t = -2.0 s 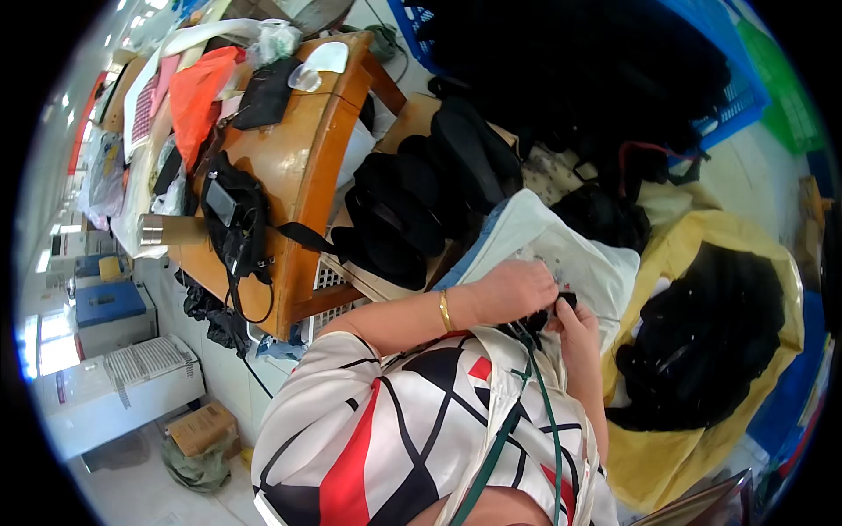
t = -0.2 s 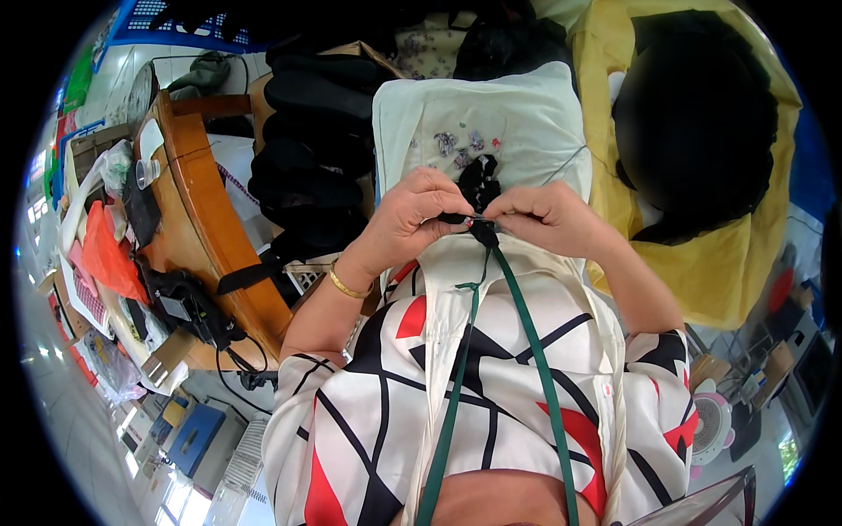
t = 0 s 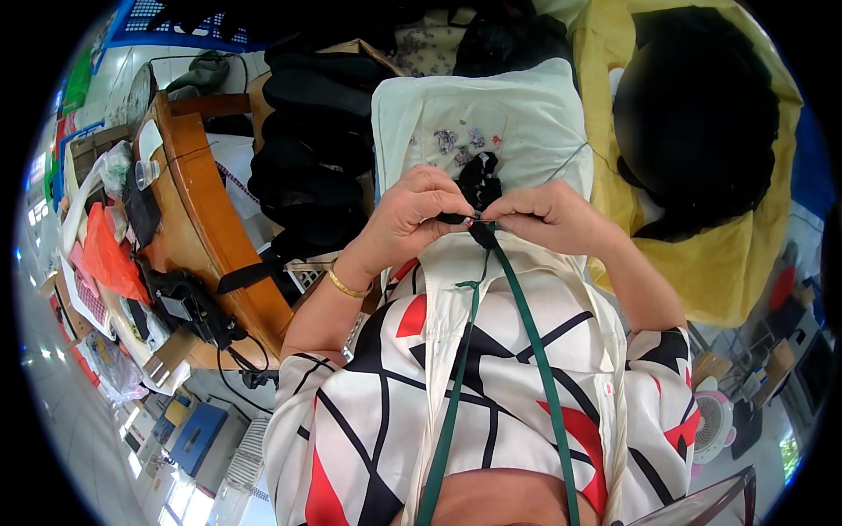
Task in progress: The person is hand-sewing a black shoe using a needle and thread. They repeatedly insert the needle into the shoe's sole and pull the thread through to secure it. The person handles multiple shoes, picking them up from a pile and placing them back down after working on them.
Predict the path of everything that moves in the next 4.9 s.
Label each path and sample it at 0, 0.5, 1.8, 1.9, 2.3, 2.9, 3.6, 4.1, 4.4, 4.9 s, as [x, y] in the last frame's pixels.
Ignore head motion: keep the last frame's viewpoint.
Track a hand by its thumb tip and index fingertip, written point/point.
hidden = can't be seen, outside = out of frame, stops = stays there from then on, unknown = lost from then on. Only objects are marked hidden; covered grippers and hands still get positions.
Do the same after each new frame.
small black fabric bow with bead: [470, 220] [467, 222] [460, 208] [461, 211] [459, 189] [432, 164] [431, 195] [416, 191] [416, 198] [419, 198]
sewing needle with black thread: [479, 218] [475, 224] [474, 208] [474, 208] [462, 220] [784, 246] [567, 127] [772, 176] [804, 200] [819, 245]
left hand: [456, 230]/[469, 213] [455, 235]/[465, 219] [468, 218]/[466, 204] [469, 219]/[467, 205] [469, 201]/[467, 188] [431, 170]/[429, 158] [425, 201]/[430, 188] [402, 198]/[407, 184] [409, 202]/[411, 190] [411, 201]/[411, 191]
right hand: [506, 224]/[488, 217] [501, 228]/[484, 224] [487, 214]/[490, 199] [488, 216]/[486, 206] [500, 193]/[488, 201] [784, 248]/[780, 247] [589, 103]/[582, 111] [776, 188]/[775, 179] [810, 211]/[807, 210] [824, 256]/[819, 270]

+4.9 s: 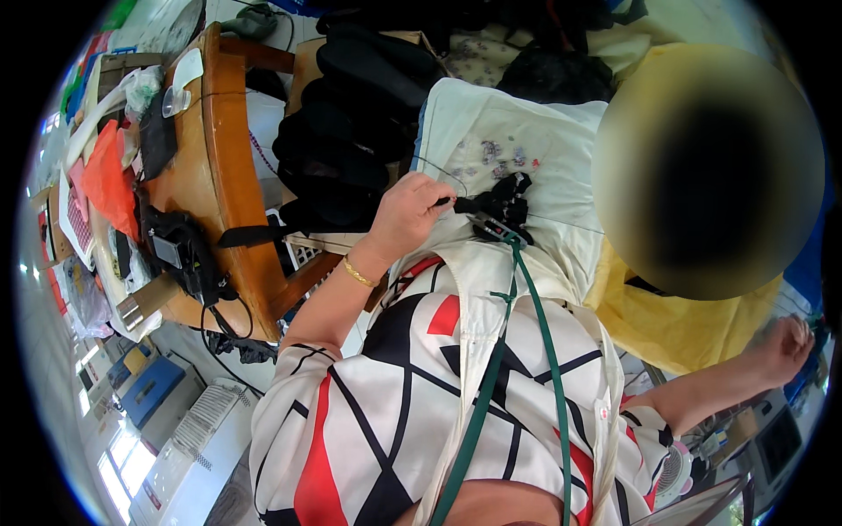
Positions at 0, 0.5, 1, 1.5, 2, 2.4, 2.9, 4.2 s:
black cloth shoe: hidden hidden hidden hidden hidden hidden [359, 98] [414, 188]
small black fabric bow with bead: [455, 204] [462, 230] [457, 235] [444, 217] [445, 219] [494, 197] [523, 187] [535, 186]
sewing needle with black thread: [805, 325] [570, 198] [445, 193] [770, 172] [811, 282] [640, 181] [533, 179] [545, 179]
left hand: [446, 205]/[450, 196] [456, 234]/[463, 223] [452, 237]/[454, 225] [443, 221]/[444, 214] [440, 220]/[442, 211] [495, 211]/[496, 202] [394, 98]/[372, 96] [423, 202]/[421, 198]
right hand: [808, 335]/[801, 347] [565, 203]/[568, 182] [459, 213]/[457, 204] [788, 192]/[784, 179] [812, 273]/[818, 276] [630, 202]/[632, 188] [537, 187]/[536, 186] [548, 183]/[541, 183]

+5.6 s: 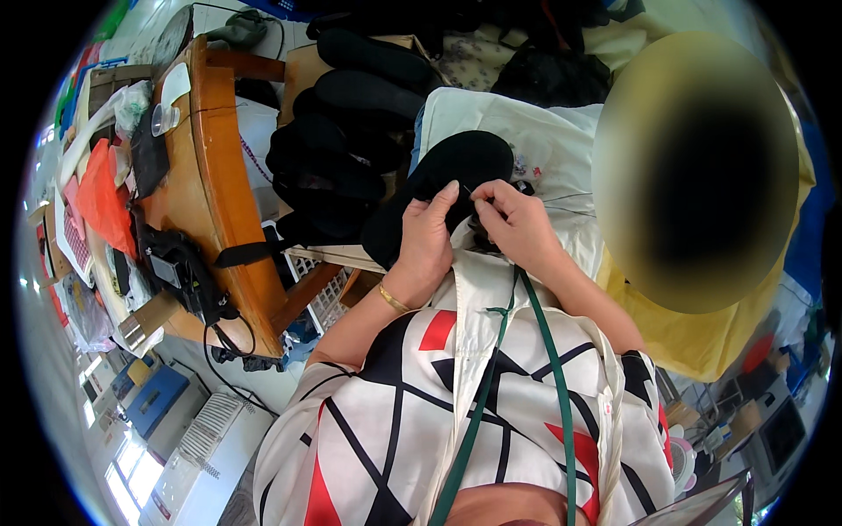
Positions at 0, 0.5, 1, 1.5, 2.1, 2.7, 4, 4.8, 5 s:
black cloth shoe: [438, 184] [439, 182] [439, 183] [437, 180] [436, 180] [433, 188] [529, 181] [526, 180] [519, 179]
small black fabric bow with bead: hidden hidden hidden hidden hidden hidden [519, 206] [500, 215] [500, 213]
sewing needle with black thread: [470, 195] [469, 192] [470, 189] [471, 194] [465, 174] [466, 168] [769, 332] [738, 312] [740, 315]
left hand: [454, 184]/[457, 175] [455, 183]/[456, 171] [460, 186]/[460, 170] [454, 180]/[451, 182] [459, 186]/[466, 183] [463, 198]/[470, 187] [515, 212]/[524, 198] [511, 212]/[511, 208] [505, 211]/[506, 206]
right hand: [481, 205]/[480, 199] [482, 205]/[480, 199] [474, 195]/[475, 197] [479, 202]/[477, 196] [470, 189]/[477, 190] [487, 173]/[486, 162] [774, 332]/[770, 329] [753, 330]/[757, 311] [742, 424]/[748, 415]

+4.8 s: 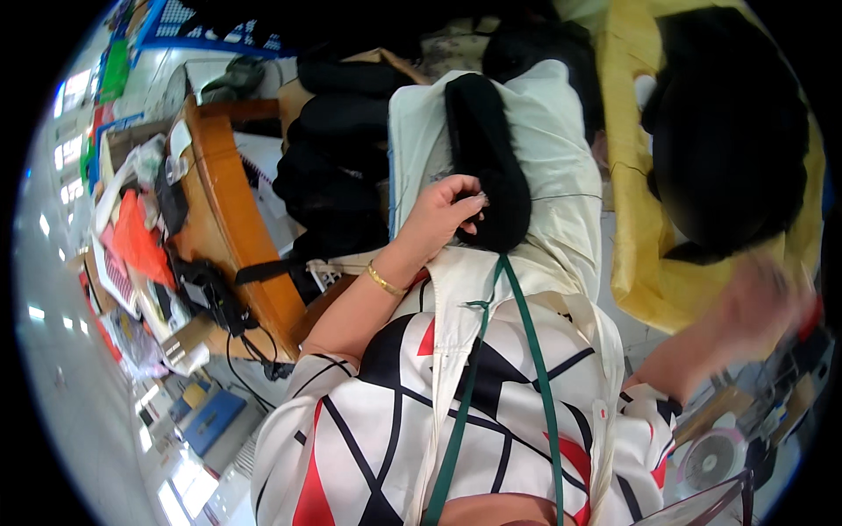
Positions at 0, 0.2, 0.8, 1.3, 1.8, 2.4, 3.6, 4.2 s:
small black fabric bow with bead: [474, 201] [476, 200] [472, 199] [470, 208] [472, 204] [476, 205] [502, 210] [504, 209]
sewing needle with black thread: [763, 267] [766, 271] [773, 283] [778, 293] [706, 238] [487, 204] [512, 217] [511, 217]
left hand: [482, 196]/[485, 192] [479, 196]/[482, 192] [484, 202]/[484, 194] [468, 195]/[473, 192] [466, 190]/[476, 194] [465, 193]/[474, 194] [498, 219]/[496, 210] [499, 219]/[498, 211]
right hand: [785, 288]/[786, 262] [768, 427]/[773, 415] [689, 476]/[681, 471] [782, 301]/[777, 283] [705, 245]/[708, 237] [500, 213]/[494, 202] [508, 218]/[506, 217] [510, 222]/[507, 209]

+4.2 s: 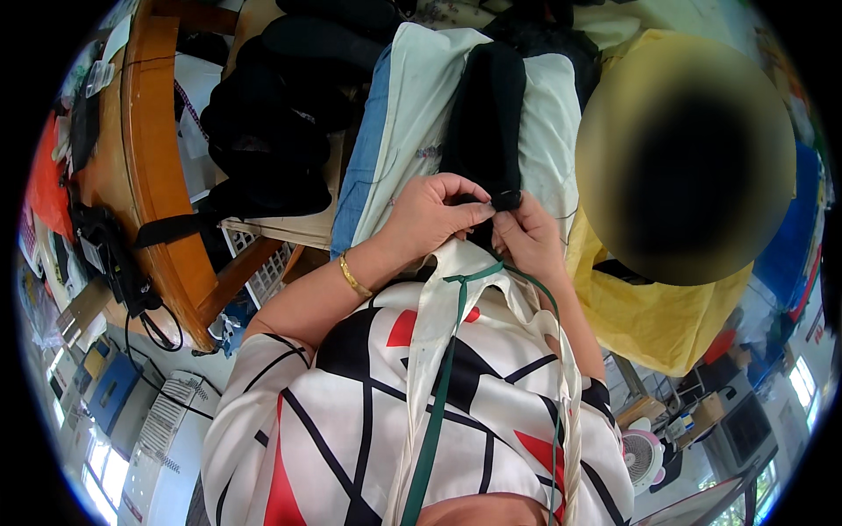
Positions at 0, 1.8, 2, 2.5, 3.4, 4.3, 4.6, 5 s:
black cloth shoe: [485, 133] [459, 147] [467, 145] [467, 150] [470, 153] [473, 144] [483, 136] [471, 157]
small black fabric bow with bead: [492, 201] [426, 220] [425, 221] [419, 225] [440, 220] [429, 221] [439, 229] [435, 220]
sewing needle with black thread: [495, 210] hidden [764, 342] [718, 316] [448, 213] [428, 204] [422, 162] [467, 160]
left hand: [489, 212]/[487, 202] [430, 224]/[437, 212] [423, 221]/[436, 212] [411, 221]/[431, 218] [419, 229]/[435, 224] [425, 243]/[442, 231] [427, 238]/[442, 228] [437, 226]/[438, 217]
right hand: [492, 216]/[490, 201] [731, 232]/[724, 253] [766, 350]/[764, 353] [690, 244]/[691, 234] [465, 229]/[461, 217] [440, 206]/[450, 202] [432, 163]/[440, 166] unknown

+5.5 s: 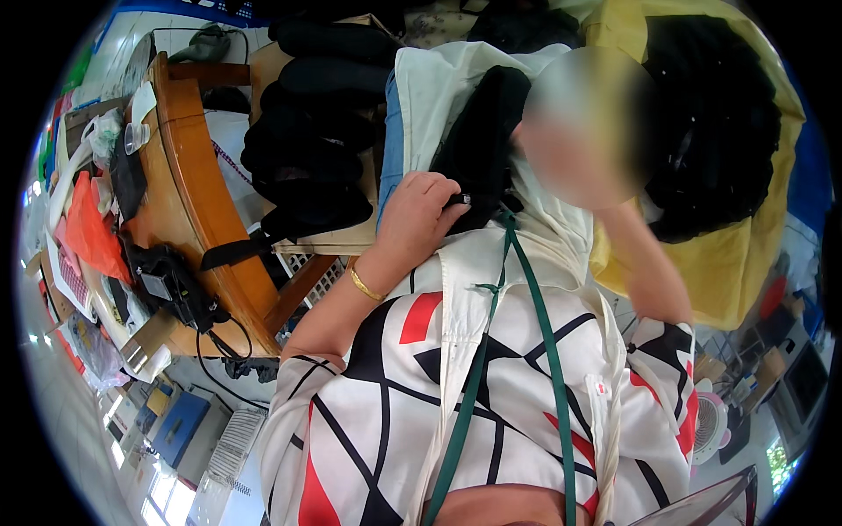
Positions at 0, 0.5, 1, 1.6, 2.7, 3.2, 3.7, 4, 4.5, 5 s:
black cloth shoe: [483, 145] [482, 140] [482, 140] [482, 137] [488, 129] [481, 143] [477, 143] [485, 132] [477, 139] [470, 132]
small black fabric bow with bead: [460, 200] [461, 202] [461, 204] [459, 210] hidden [461, 206] [458, 206] [459, 205] [456, 201] [396, 188]
sewing needle with black thread: [514, 137] [471, 201] [468, 203] [449, 193] [430, 178] [440, 176] [449, 176] [455, 175] [467, 127] [569, 179]
left hand: [460, 206]/[456, 193] [453, 208]/[452, 197] [450, 211]/[454, 201] [447, 220]/[457, 204] [451, 222]/[465, 206] [447, 216]/[457, 200] [449, 213]/[459, 199] [450, 212]/[458, 198] [451, 209]/[451, 191] [423, 188]/[398, 174]
right hand: [522, 140]/[517, 135] [488, 206]/[483, 202] [478, 207]/[480, 202] [462, 193]/[467, 187] [443, 177]/[450, 174] outside/[513, 18] unknown

